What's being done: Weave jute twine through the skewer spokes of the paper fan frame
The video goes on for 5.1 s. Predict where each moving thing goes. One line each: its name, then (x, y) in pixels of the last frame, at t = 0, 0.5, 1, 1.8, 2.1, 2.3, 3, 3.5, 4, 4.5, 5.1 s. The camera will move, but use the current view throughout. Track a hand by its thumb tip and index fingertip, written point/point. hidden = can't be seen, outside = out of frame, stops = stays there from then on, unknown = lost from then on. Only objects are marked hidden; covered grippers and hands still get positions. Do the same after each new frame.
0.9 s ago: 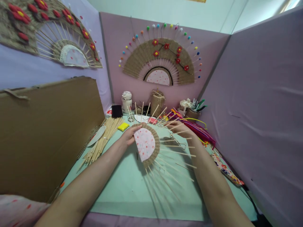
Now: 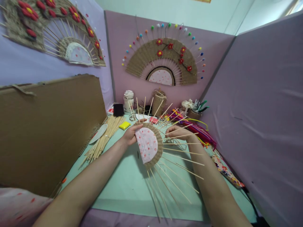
paper fan frame with skewer spokes: (152, 143) (152, 143) (150, 147) (151, 147) (151, 146) (150, 143) (150, 136) (151, 134) (152, 132) (149, 133) (145, 131)
strand of jute twine: (169, 140) (170, 139) (174, 138) (178, 137) (178, 137) (177, 137) (171, 142) (167, 144) (166, 144) (169, 145) (172, 143)
left hand: (143, 126)/(146, 119) (143, 125)/(145, 121) (144, 127)/(146, 123) (144, 128)/(146, 124) (144, 127)/(146, 123) (142, 125)/(144, 121) (138, 121)/(140, 116) (140, 123)/(144, 120) (146, 127)/(147, 123) (144, 127)/(145, 123) (140, 125)/(139, 121)
right hand: (166, 136)/(167, 137) (170, 134)/(169, 134) (179, 122)/(178, 120) (181, 116)/(181, 114) (181, 116)/(182, 113) (180, 117)/(180, 115) (162, 136)/(157, 131) (153, 128)/(150, 123) (156, 123)/(156, 120) (157, 123)/(156, 123) (163, 127)/(160, 125)

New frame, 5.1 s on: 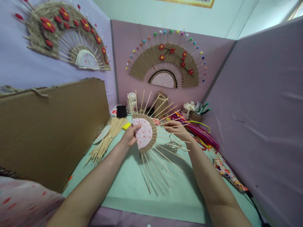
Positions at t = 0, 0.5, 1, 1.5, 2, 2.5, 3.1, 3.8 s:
paper fan frame with skewer spokes: (147, 132) (143, 130) (146, 133) (145, 136) (142, 136) (145, 137) (143, 135) (141, 134)
strand of jute twine: (173, 144) (178, 141) (178, 143) (174, 147) (177, 144) (179, 138) (181, 139) (168, 150)
left hand: (142, 126)/(142, 122) (139, 124)/(139, 120) (138, 127)/(140, 122) (136, 128)/(142, 124) (135, 127)/(140, 125) (137, 128)/(142, 126) (135, 126)/(139, 123) (132, 125)/(138, 120)
right hand: (165, 128)/(162, 126) (176, 123)/(174, 123) (168, 129)/(167, 130) (161, 142)/(161, 144) (172, 132)/(169, 130) (181, 116)/(180, 115) (180, 119)/(178, 119) (153, 151)/(153, 154)

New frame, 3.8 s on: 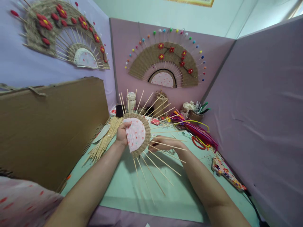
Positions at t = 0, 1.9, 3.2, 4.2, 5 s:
paper fan frame with skewer spokes: (140, 133) (147, 132) (143, 132) (138, 128) (135, 124)
strand of jute twine: (167, 149) hidden (162, 145) (178, 141) (177, 142)
left hand: (131, 125)/(136, 120) (137, 126)/(142, 123) (137, 131)/(143, 123) (132, 127)/(137, 119) (129, 123)/(132, 115)

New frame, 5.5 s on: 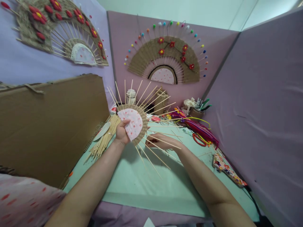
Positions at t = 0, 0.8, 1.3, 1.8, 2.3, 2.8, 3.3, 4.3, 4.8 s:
paper fan frame with skewer spokes: (136, 122) (134, 121) (133, 120) (131, 119) (135, 121) (133, 120) (128, 118) (136, 121) (143, 125)
strand of jute twine: (163, 149) (173, 142) (173, 137) (169, 147) (165, 151) (166, 149) (171, 139) (170, 147) (168, 147)
left hand: (131, 121)/(136, 114) (129, 121)/(131, 113) (128, 120)/(130, 112) (126, 119)/(127, 110) (129, 120)/(134, 113) (128, 120)/(131, 113) (124, 118)/(125, 111) (131, 121)/(133, 114) (138, 125)/(144, 119)
right hand: (149, 146)/(148, 148) (168, 133)/(165, 132) (178, 118)/(179, 118) (156, 141)/(157, 142) (147, 148)/(147, 150) (152, 145)/(151, 146) (168, 123)/(167, 121) (166, 139)/(165, 139) (151, 159)/(148, 161)

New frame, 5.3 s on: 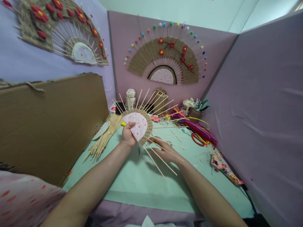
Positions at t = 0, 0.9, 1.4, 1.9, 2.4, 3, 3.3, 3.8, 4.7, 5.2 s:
paper fan frame with skewer spokes: (141, 124) (151, 129) (149, 127) (148, 127) (145, 124) (144, 122) (139, 120) (125, 114) (141, 120) (134, 116)
strand of jute twine: (166, 144) (165, 154) (164, 155) (163, 152) (162, 147) (162, 146) (169, 146) (187, 136) (181, 137) (176, 135)
left hand: (136, 123)/(141, 118) (153, 131)/(154, 132) (155, 136)/(154, 132) (155, 138)/(157, 132) (153, 136)/(154, 131) (151, 134)/(156, 130) (142, 131)/(150, 127) (128, 125)/(135, 121) (147, 131)/(152, 128) (143, 128)/(147, 125)
right hand: (152, 149)/(148, 144) (163, 132)/(161, 132) (162, 136)/(158, 134) (162, 136)/(158, 133) (162, 136)/(160, 134) (159, 136)/(157, 135) (181, 125)/(181, 125) (207, 125)/(205, 130) (157, 140)/(155, 133) (161, 137)/(160, 139)

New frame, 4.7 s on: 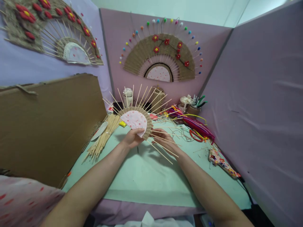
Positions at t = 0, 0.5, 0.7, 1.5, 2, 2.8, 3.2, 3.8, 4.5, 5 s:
paper fan frame with skewer spokes: (138, 119) (131, 115) (129, 114) (128, 114) (130, 116) (140, 119) (135, 116) (130, 115) (132, 115) (129, 113)
strand of jute twine: (178, 134) (173, 132) (170, 135) (173, 135) (172, 135) (170, 142) (172, 140) (172, 138) stops
left hand: (145, 130)/(150, 126) (140, 127)/(145, 123) (138, 125)/(143, 122) (138, 125)/(142, 122) (140, 125)/(143, 122) (149, 130)/(153, 128) (144, 127)/(148, 125) (140, 124)/(144, 121) (141, 124)/(144, 121) (140, 124)/(139, 116)
right hand: (155, 138)/(152, 131) (158, 135)/(158, 137) (166, 133)/(166, 134) (174, 127)/(175, 130) (157, 147)/(160, 150) (147, 165)/(148, 166) (150, 160)/(152, 162) (151, 154)/(154, 156) (151, 153)/(153, 155) (170, 134)/(171, 137)

